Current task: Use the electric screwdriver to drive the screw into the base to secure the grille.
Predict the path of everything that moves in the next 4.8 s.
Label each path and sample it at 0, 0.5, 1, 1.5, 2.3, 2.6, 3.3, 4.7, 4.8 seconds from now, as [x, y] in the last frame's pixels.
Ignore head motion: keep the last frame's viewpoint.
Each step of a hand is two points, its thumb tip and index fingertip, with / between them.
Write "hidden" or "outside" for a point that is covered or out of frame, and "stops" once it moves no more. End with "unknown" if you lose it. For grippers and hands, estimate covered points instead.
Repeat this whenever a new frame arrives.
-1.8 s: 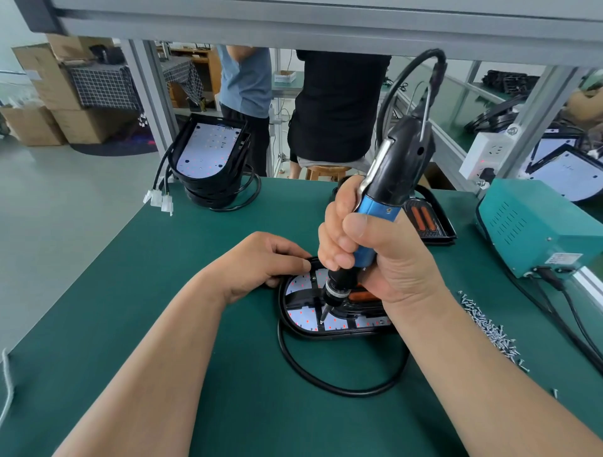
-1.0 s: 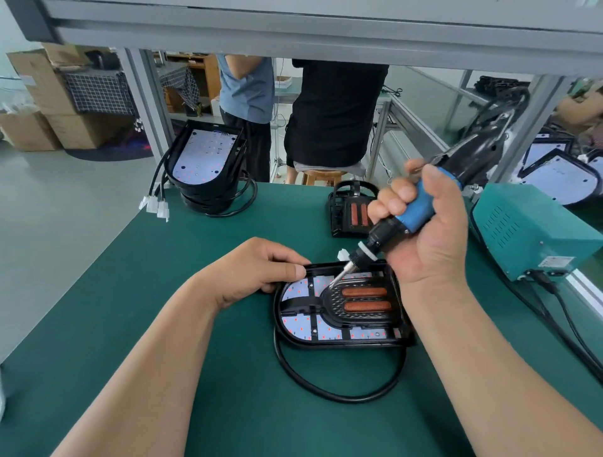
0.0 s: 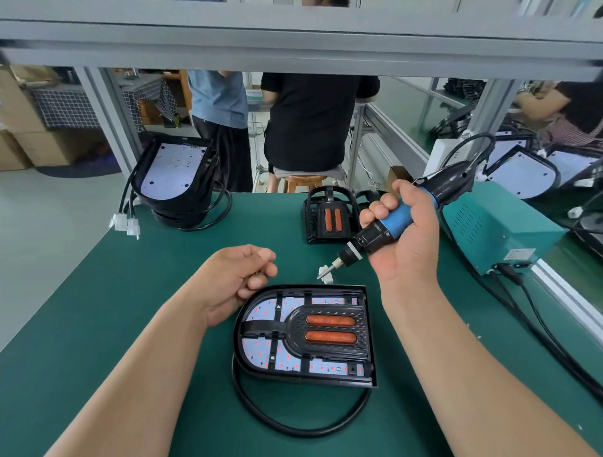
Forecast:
blue and black electric screwdriver: [399, 219] [390, 222] [381, 219] [381, 217] [368, 220] [368, 219] [415, 217] [433, 226] [430, 226]
left hand: [268, 255]/[273, 261] [271, 257]/[280, 262] [278, 269]/[286, 261] [280, 271]/[289, 263] [287, 278]/[289, 265] [283, 273]/[289, 263] [296, 283]/[297, 282] [302, 289]/[295, 294] [301, 290]/[294, 295]
right hand: [391, 186]/[392, 190] [382, 189]/[383, 192] [378, 184]/[381, 192] [381, 183]/[382, 192] [376, 180]/[372, 192] [369, 191]/[370, 197] [414, 185]/[415, 193] [416, 200]/[423, 192] [412, 202]/[420, 193]

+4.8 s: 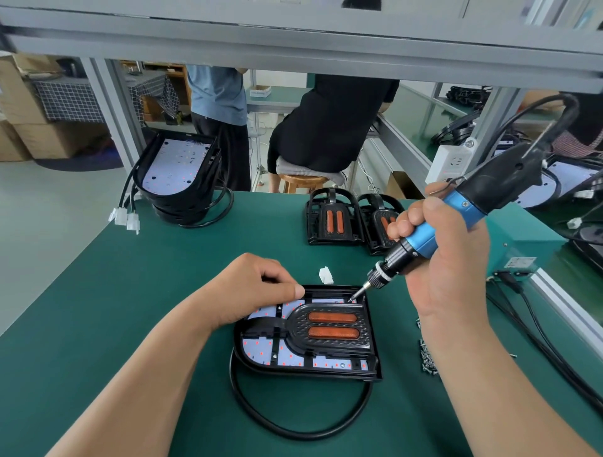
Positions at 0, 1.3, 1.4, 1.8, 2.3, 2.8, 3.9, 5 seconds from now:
blue and black electric screwdriver: [435, 230] [446, 233] [446, 235] [439, 239] [436, 241] [434, 241] [409, 242] [404, 242]
left hand: [302, 291]/[294, 295] [303, 282]/[295, 293] [284, 261]/[292, 274] [257, 266]/[270, 247] [260, 238]/[262, 248] [267, 253]/[283, 249] [308, 290]/[314, 282] [306, 287]/[309, 276]
right hand: [417, 205]/[426, 197] [437, 198]/[440, 190] [440, 200]/[442, 193] [432, 209]/[436, 203] [428, 213]/[434, 206] [428, 211]/[432, 206] [430, 207]/[415, 216] [405, 215]/[408, 220]

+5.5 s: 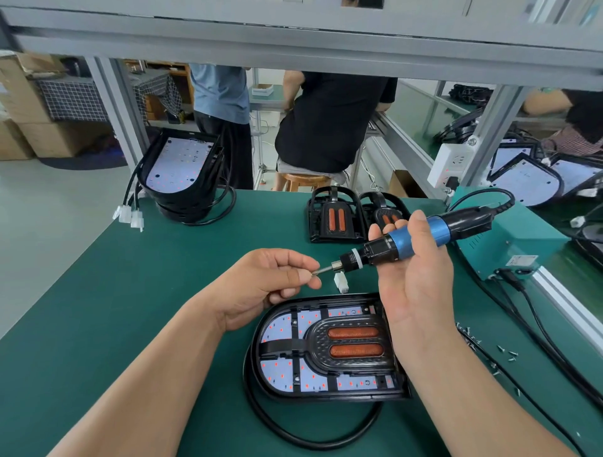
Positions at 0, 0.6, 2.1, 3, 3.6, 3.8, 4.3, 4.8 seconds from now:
blue and black electric screwdriver: [407, 240] [446, 234] [449, 225] [441, 223] [441, 227] [448, 227] [513, 209] [536, 256]
black device with orange-striped grille and cable: [330, 347] [330, 346] [311, 312] stops
left hand: [307, 278]/[314, 271] [308, 308]/[312, 303] [292, 283]/[290, 282] [294, 282]/[287, 287] stops
right hand: [410, 216]/[407, 219] [444, 203]/[445, 210] [421, 227]/[417, 206] [405, 225]/[402, 211] [403, 229]/[400, 210] [432, 211]/[413, 201] [543, 171]/[491, 182] [507, 235]/[513, 234]

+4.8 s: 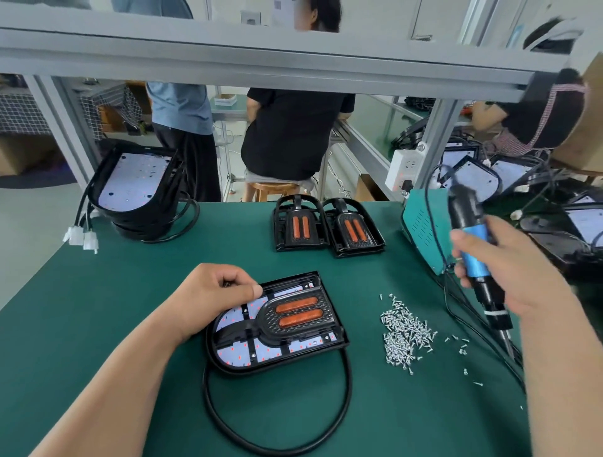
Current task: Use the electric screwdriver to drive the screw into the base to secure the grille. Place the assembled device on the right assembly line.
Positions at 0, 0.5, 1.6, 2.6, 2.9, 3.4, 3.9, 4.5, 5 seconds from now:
blue and black electric screwdriver: [477, 250] [444, 274] [417, 262] [447, 289] stops
pile of small silver screws: [405, 333] [405, 333] [405, 333] [391, 335] [399, 332] [399, 332] [388, 320] [371, 299] [394, 313]
left hand: [261, 290]/[256, 295] [260, 290]/[256, 294] [262, 290]/[259, 294] [261, 288]/[258, 293] [262, 290]/[257, 295] [263, 289]/[258, 295] [262, 288]/[257, 296] [262, 288]/[255, 298] [241, 289]/[251, 291]
right hand: [450, 233]/[456, 231] [427, 293]/[443, 278] [435, 280]/[417, 272] [375, 306]/[386, 283] [422, 315]/[422, 289] [437, 357]/[443, 318] [372, 326]/[394, 281] [360, 298]/[366, 284] [332, 336]/[325, 320]

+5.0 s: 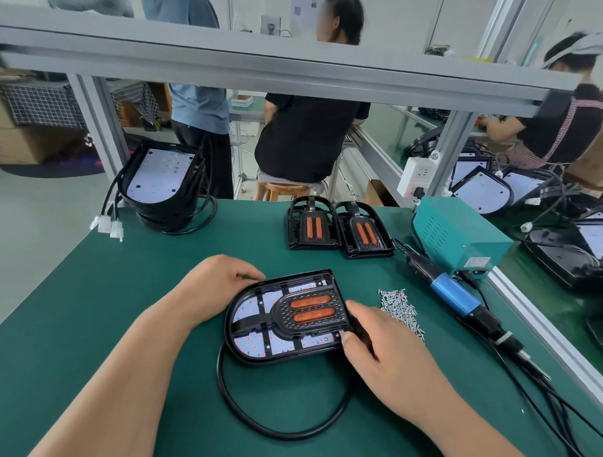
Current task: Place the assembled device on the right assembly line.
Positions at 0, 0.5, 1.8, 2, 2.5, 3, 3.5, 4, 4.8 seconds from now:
black device with orange-striped grille and cable: [288, 317] [292, 322] [343, 303] [415, 268] outside outside outside outside hidden
left hand: [256, 283]/[266, 285] [274, 280]/[265, 289] [263, 264]/[276, 271] [255, 280]/[272, 265] [256, 275]/[272, 263] [249, 272]/[261, 257] [246, 269]/[262, 262] [250, 272]/[267, 264] [252, 269]/[265, 260]
right hand: [342, 331]/[336, 316] [345, 346]/[364, 346] [390, 291]/[376, 271] [471, 270]/[454, 248] outside outside outside outside [500, 268]/[492, 252]

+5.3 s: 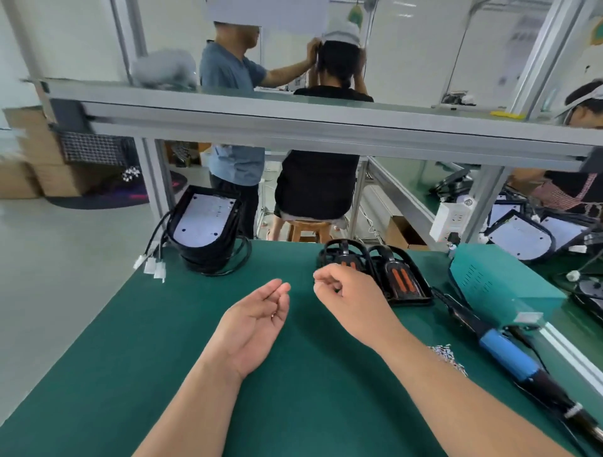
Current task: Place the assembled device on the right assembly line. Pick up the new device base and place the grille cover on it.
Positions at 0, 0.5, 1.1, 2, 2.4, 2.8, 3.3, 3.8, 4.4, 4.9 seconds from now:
black device base with white LED board and cable: [204, 220] [204, 220] [209, 222] [285, 241] [306, 276] [422, 269] [410, 315] [378, 340] [319, 353] [321, 384]
left hand: [276, 307]/[283, 285] [263, 298]/[275, 290] [263, 299]/[270, 286] [248, 279]/[252, 290] [215, 270]/[249, 274] [211, 271]/[219, 270] [283, 285]/[278, 311] [279, 293]/[247, 315] [305, 312]/[281, 336] [321, 338]/[292, 353]
right hand: [319, 283]/[312, 276] [244, 227]/[247, 224] [236, 210]/[243, 210] [299, 240]/[298, 238] [304, 252]/[298, 246] unknown

